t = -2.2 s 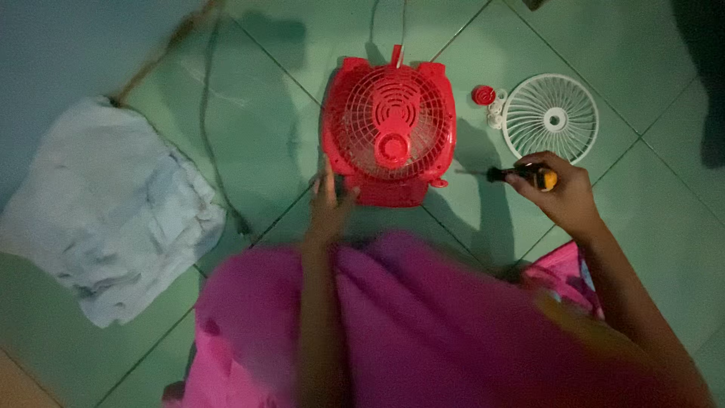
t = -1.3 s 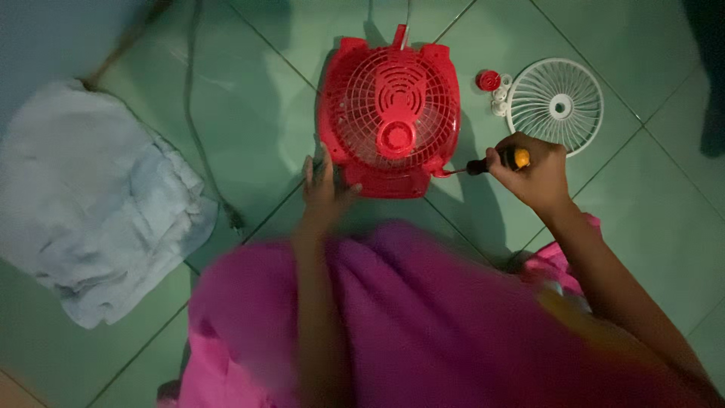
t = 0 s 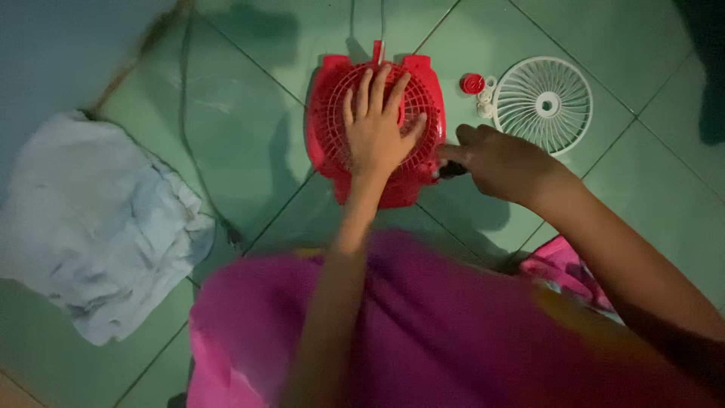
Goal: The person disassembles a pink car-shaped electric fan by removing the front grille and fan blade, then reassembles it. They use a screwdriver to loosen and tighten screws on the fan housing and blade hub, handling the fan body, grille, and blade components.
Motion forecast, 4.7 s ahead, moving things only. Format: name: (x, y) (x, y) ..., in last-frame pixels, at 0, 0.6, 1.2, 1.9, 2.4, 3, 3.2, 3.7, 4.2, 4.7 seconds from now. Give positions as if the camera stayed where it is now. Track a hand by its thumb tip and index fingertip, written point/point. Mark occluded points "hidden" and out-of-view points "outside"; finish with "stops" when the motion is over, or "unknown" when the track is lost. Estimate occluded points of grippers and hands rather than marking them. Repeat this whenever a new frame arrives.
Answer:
left hand: (423, 114)/(403, 73) (421, 115)/(402, 77) (420, 111)/(413, 80) (424, 113)/(420, 86) (427, 116)/(422, 73) (427, 135)/(427, 91) (427, 133)/(438, 86) (432, 129)/(413, 95) (433, 129)/(420, 74) (431, 135)/(417, 89)
right hand: (476, 167)/(436, 152) (454, 173)/(464, 148) (449, 174)/(460, 155) (451, 179)/(472, 136) (461, 158)/(483, 135) (462, 184)/(460, 153) (464, 174)/(462, 159) (454, 176)/(474, 154) (449, 160)/(449, 152) (484, 147)/(453, 152)

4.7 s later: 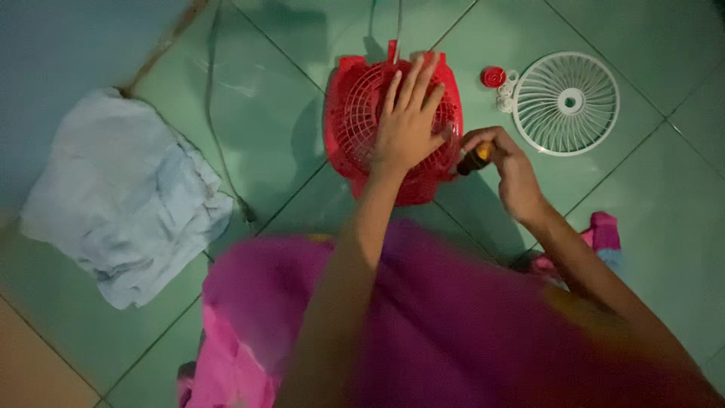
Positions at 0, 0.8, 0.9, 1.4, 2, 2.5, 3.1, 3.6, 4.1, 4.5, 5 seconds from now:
left hand: (449, 131)/(438, 84) (441, 119)/(450, 98) (441, 121)/(448, 106) (449, 112)/(451, 67) (444, 115)/(449, 67) (445, 116)/(436, 80) (448, 115)/(436, 63) (443, 115)/(456, 74) (443, 115)/(449, 83) (444, 122)/(448, 95) (442, 121)/(445, 94)
right hand: (503, 143)/(471, 147) (485, 170)/(481, 146) (493, 173)/(480, 155) (473, 181)/(490, 151) (464, 174)/(469, 153) (464, 163)/(474, 158) (488, 164)/(493, 149) (474, 168)/(471, 145) (458, 174)/(473, 148) (454, 157)/(465, 150) (479, 162)/(472, 140)

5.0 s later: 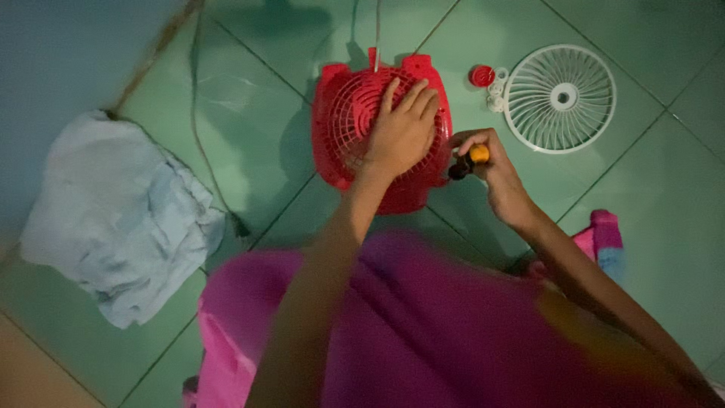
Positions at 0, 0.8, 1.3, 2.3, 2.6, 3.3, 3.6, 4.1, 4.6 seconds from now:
black and orange screwdriver: (464, 164) (471, 181) (483, 178) (471, 177) (464, 180) (462, 186) (459, 175) (464, 187) (456, 187)
left hand: (431, 126)/(433, 98) (435, 130)/(432, 98) (414, 154)/(417, 127) (440, 124)/(436, 106) (439, 119)/(437, 105) (440, 104)/(438, 94) (431, 182)/(430, 173) (427, 209)/(425, 202) (428, 206)/(425, 196)
right hand: (468, 168)/(460, 147) (458, 187)/(467, 173) (486, 186)/(494, 163) (469, 177)/(478, 162) (457, 184)/(465, 167) (452, 190)/(461, 179) (460, 187)/(470, 156) (460, 188)/(489, 165) (446, 195)/(458, 178)

